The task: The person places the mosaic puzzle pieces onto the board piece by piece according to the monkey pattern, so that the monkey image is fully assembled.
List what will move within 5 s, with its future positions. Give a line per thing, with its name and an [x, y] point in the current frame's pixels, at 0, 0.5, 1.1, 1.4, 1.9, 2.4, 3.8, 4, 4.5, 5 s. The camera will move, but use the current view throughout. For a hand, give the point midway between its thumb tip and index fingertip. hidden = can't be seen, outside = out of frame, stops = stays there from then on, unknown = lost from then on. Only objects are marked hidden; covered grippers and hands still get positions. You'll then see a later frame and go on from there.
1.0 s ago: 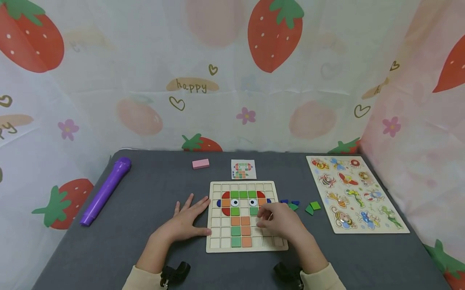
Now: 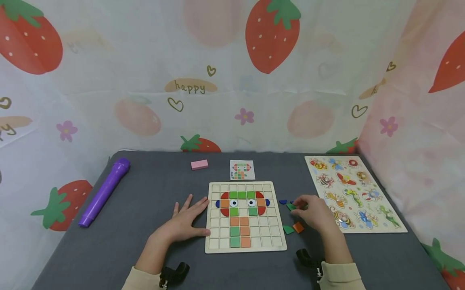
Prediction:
green quarter-circle tile: [291, 207] [290, 206] [287, 211] [272, 216] [257, 225] [253, 230] stops
right hand: [285, 205] [283, 204] [280, 209] [267, 210] [253, 219] [249, 224] [273, 206] [284, 203] [303, 200] [303, 203]

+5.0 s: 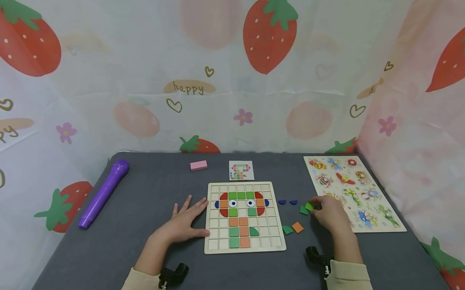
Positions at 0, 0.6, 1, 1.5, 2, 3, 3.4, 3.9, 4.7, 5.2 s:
light green square tile: [310, 207] [305, 205] [280, 200] [252, 212] [228, 225] [224, 232] stops
right hand: [302, 203] [296, 203] [275, 197] [250, 208] [227, 219] [223, 224] [226, 225] [235, 216] [284, 200] [294, 207]

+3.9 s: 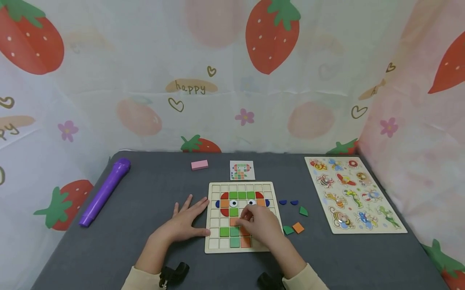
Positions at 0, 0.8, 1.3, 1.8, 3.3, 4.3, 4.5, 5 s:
green quarter-circle tile: [304, 211] [303, 211] [302, 211] [300, 203] [228, 215] [225, 223] stops
right hand: [236, 216] [285, 200] [295, 207] [291, 202] [228, 209] [229, 209] [240, 206] [277, 207]

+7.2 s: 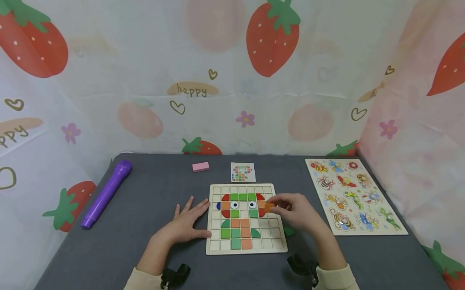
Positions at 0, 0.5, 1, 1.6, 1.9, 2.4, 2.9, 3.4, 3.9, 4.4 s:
orange square tile: [270, 207] [249, 216] [233, 228] [226, 241] [225, 244] stops
green quarter-circle tile: [289, 231] [289, 231] [289, 231] [289, 231] [289, 231] [289, 231] [289, 231] [288, 231] [290, 225] [283, 218]
right hand: [263, 203] [247, 211] [231, 223] [223, 233] [223, 237] [231, 229] [266, 214] [280, 225] [281, 221] [272, 216]

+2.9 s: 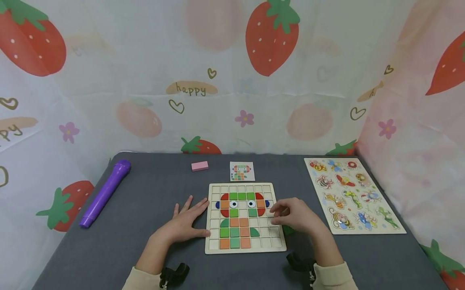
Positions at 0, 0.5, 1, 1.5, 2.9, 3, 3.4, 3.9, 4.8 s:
green quarter-circle tile: [288, 230] [287, 230] [288, 224] [281, 217] [218, 235] [217, 236] [213, 244] stops
right hand: [265, 213] [279, 224] [280, 220] [271, 215] [218, 228] [216, 229] [212, 236] [219, 225] [266, 195]

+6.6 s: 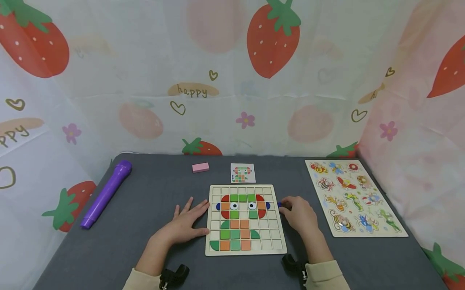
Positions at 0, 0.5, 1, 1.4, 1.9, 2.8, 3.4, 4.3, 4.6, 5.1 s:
blue semicircle tile: [280, 209] [284, 211] [284, 206] [268, 205] [243, 213] [214, 234] stops
right hand: [275, 203] [277, 207] [276, 203] [262, 197] [240, 207] [212, 226] [212, 224] [265, 193] [286, 193] [289, 201]

